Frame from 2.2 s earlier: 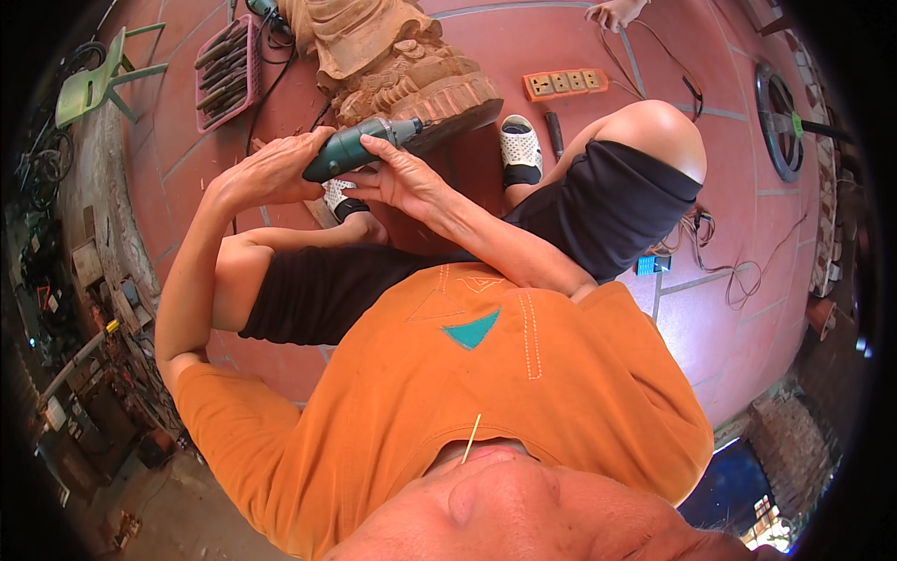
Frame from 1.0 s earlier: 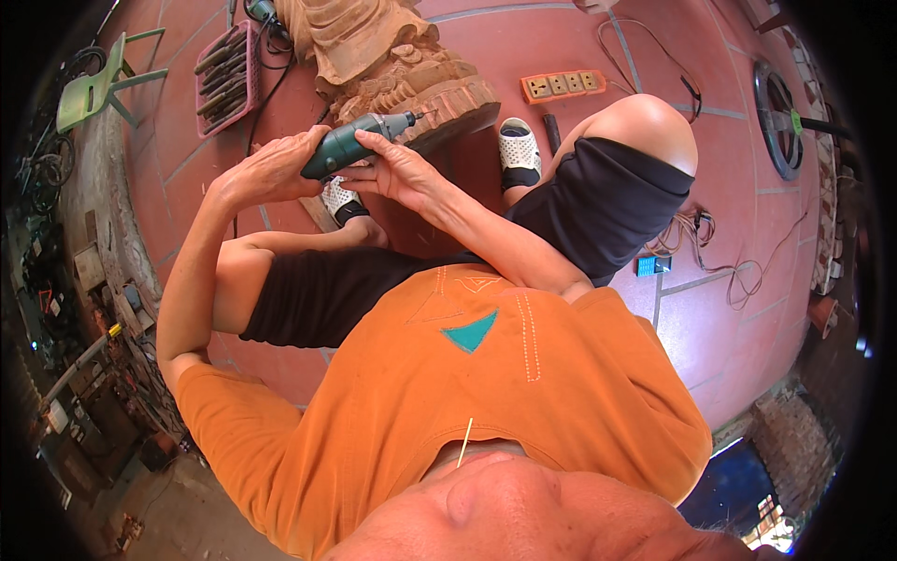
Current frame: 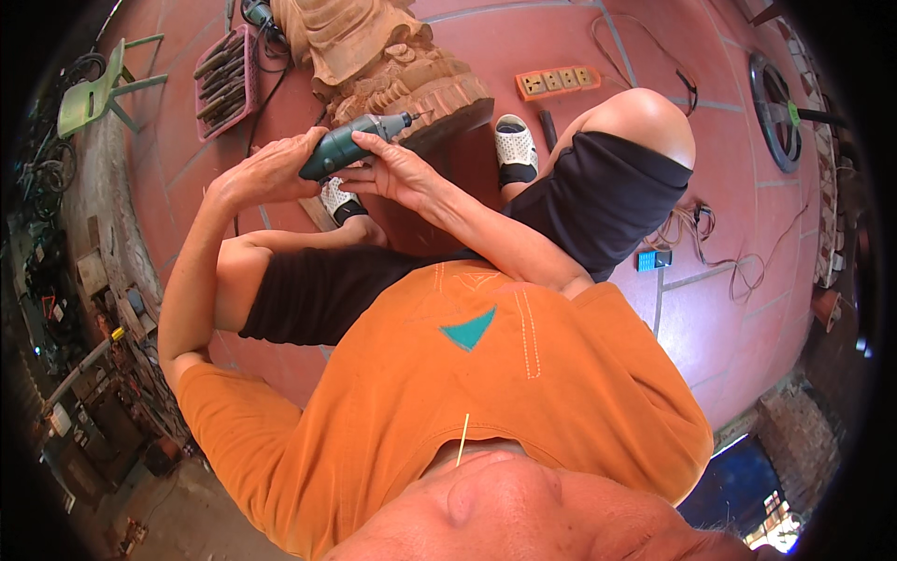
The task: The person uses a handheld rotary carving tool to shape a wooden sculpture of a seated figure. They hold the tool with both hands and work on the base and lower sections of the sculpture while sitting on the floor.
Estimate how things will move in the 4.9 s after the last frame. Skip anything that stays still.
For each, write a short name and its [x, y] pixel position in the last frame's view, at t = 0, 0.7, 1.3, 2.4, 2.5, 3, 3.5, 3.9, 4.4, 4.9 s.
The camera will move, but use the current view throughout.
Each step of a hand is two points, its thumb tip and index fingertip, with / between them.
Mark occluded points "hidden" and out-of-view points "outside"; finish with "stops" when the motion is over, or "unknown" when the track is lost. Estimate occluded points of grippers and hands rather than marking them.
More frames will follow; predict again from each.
green rotary carving tool: [349, 142] [352, 142] [357, 135] [357, 136] [357, 137] [360, 142] [354, 133] [357, 134] [358, 136] [318, 99]
left hand: [310, 187]/[326, 136] [312, 184]/[332, 132] [317, 177]/[335, 125] [324, 180]/[331, 131] [324, 183]/[332, 132] [320, 186]/[336, 134] [317, 179]/[328, 127] [320, 181]/[327, 133] [321, 183]/[329, 134] [283, 149]/[292, 97]
right hand: [356, 135]/[342, 140] [363, 133]/[348, 136] [369, 123]/[351, 130] [366, 122]/[349, 130] [368, 123]/[351, 131] [372, 130]/[355, 136] [363, 121]/[349, 126] [365, 123]/[352, 129] [366, 128]/[354, 130] [446, 63]/[436, 67]

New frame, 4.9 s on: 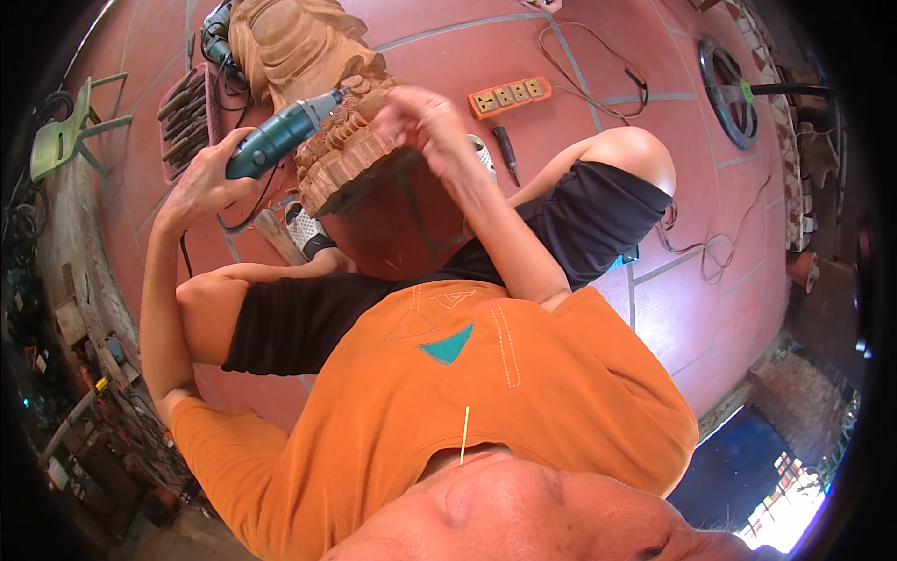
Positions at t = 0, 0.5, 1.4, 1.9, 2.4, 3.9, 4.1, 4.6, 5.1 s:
green rotary carving tool: [280, 135] [283, 132] [281, 145] [284, 151] [287, 152] [304, 164] [302, 166] [299, 163] [324, 166]
left hand: [251, 186]/[256, 134] [250, 189]/[254, 131] [252, 192]/[257, 142] [249, 200]/[259, 145] [255, 199]/[259, 144] [276, 207]/[274, 155] [277, 209]/[273, 157] [275, 206]/[273, 156] [299, 214]/[300, 159]
right hand: [400, 90]/[391, 94] [551, 10]/[526, 6] outside [484, 110]/[471, 109] [486, 116]/[479, 114] [469, 128]/[475, 130] [470, 133]/[474, 133] [464, 164]/[466, 155] [357, 148]/[333, 157]

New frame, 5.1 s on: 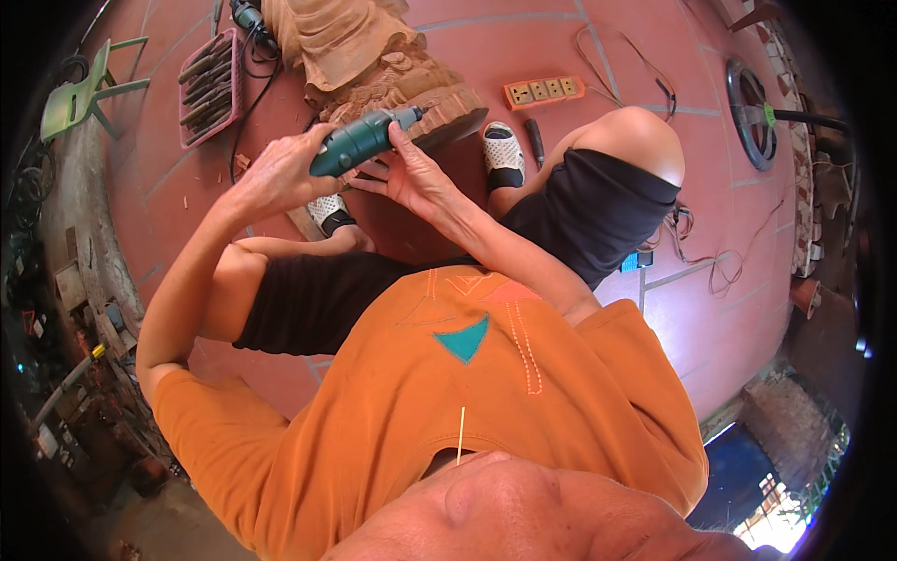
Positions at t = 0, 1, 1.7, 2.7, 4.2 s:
left hand: [330, 187]/[335, 130] [331, 202]/[353, 133] [329, 200]/[354, 133] [329, 191]/[343, 123] [330, 201]/[350, 134]
right hand: [396, 126]/[369, 132] [392, 131]/[372, 138] [391, 130]/[374, 136] [382, 114]/[365, 123] [389, 131]/[370, 137]

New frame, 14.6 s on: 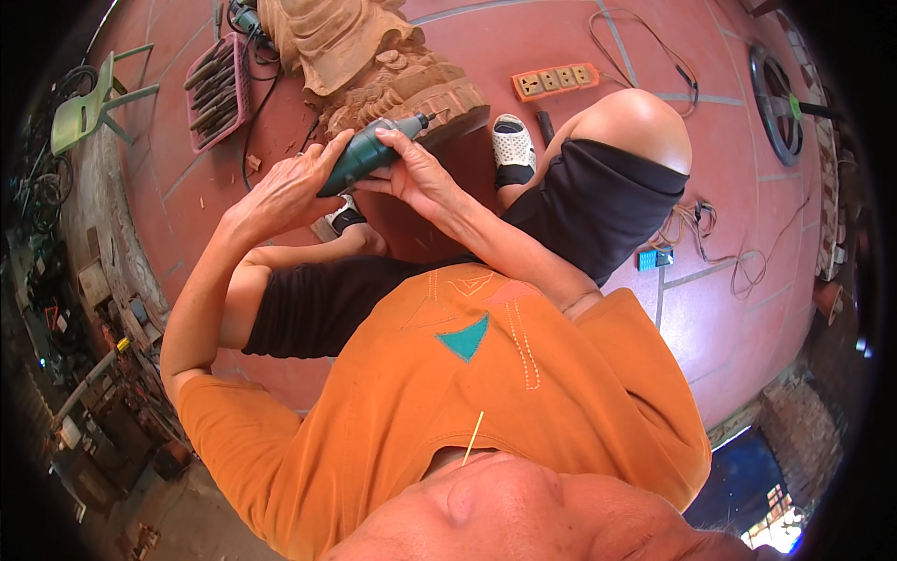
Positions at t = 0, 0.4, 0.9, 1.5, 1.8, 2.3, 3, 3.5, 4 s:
right hand: [381, 131]/[371, 133] [377, 124]/[367, 128] [378, 124]/[368, 127] [383, 132]/[368, 133] [386, 137]/[372, 137] [380, 127]/[369, 130] [381, 128]/[370, 131] [395, 128]/[383, 124] [398, 124]/[388, 123]

